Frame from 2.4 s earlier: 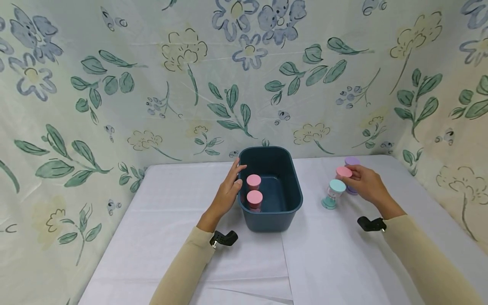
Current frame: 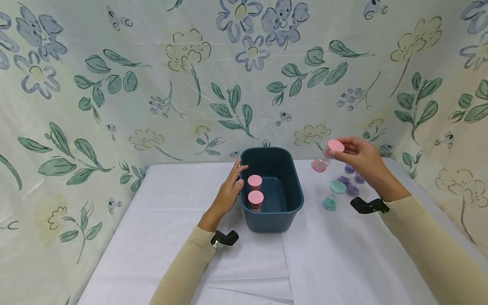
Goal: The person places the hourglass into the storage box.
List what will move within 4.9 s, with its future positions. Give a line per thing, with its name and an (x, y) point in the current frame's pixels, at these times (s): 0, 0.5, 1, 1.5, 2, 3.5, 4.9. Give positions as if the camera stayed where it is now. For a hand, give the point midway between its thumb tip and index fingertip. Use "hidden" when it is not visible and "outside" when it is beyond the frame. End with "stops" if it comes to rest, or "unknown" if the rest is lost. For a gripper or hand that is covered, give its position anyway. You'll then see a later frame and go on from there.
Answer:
pink hourglass: (327, 156) (320, 147) (309, 144) (296, 144) (283, 145) (265, 165) (259, 173)
right hand: (337, 148) (331, 139) (319, 134) (305, 134) (290, 135) (268, 158) (262, 168)

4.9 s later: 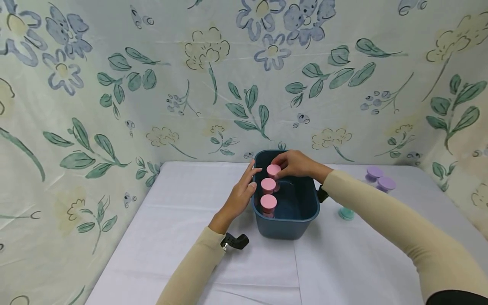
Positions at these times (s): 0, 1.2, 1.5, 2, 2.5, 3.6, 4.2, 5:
right hand: (277, 171) (273, 170) (273, 170) (275, 167) (283, 162) (321, 153) (342, 160) (374, 166)

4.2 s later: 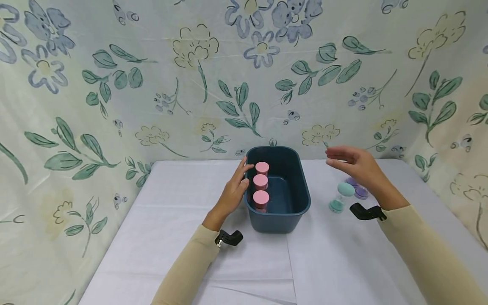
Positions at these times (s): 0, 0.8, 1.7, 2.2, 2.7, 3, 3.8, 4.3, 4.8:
purple hourglass: (363, 191) (363, 191) (363, 191) (363, 191) (363, 191) (366, 185) (367, 184) (368, 184) (371, 183)
right hand: (332, 155) (362, 160) (381, 163) unknown

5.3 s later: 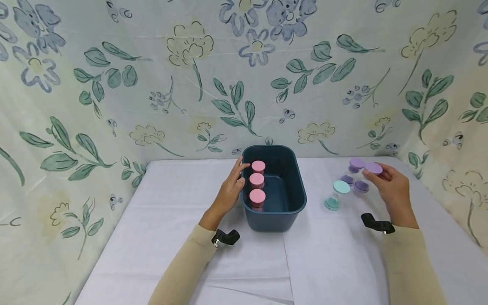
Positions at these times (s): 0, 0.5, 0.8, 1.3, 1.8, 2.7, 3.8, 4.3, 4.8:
purple hourglass: (367, 178) (363, 175) (357, 173) (345, 169) (335, 164) (319, 157) (286, 181) (278, 191) (277, 198)
right hand: (374, 167) (372, 166) (366, 163) (353, 158) (341, 154) (324, 146) (288, 173) (280, 186) (279, 194)

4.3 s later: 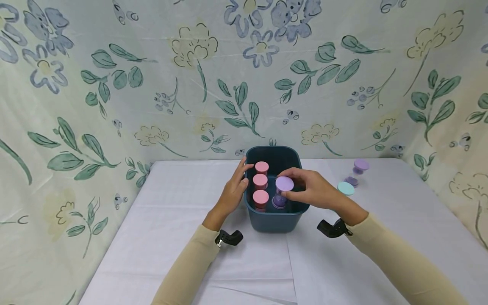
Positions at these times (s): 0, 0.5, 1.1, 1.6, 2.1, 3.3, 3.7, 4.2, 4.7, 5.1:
purple hourglass: (282, 192) (281, 199) (280, 202) stops
right hand: (284, 187) (283, 195) (283, 201) (284, 203) (283, 203) (299, 183) (319, 179) (341, 181) (350, 183) (350, 184)

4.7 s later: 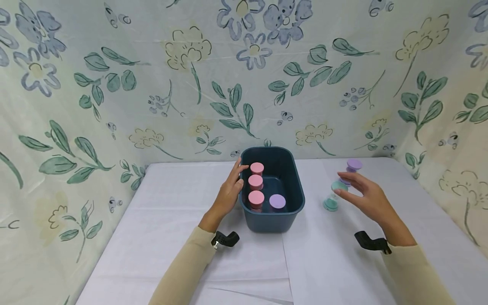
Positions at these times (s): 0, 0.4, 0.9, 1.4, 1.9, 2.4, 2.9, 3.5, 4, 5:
teal hourglass: (335, 197) (335, 197) (332, 192) (333, 194) (333, 195) (331, 193) (330, 185) (322, 169) (310, 159) (280, 165)
right hand: (342, 182) (342, 183) (341, 185) (340, 187) (341, 187) (341, 187) (342, 179) (333, 162) (323, 150) (289, 158)

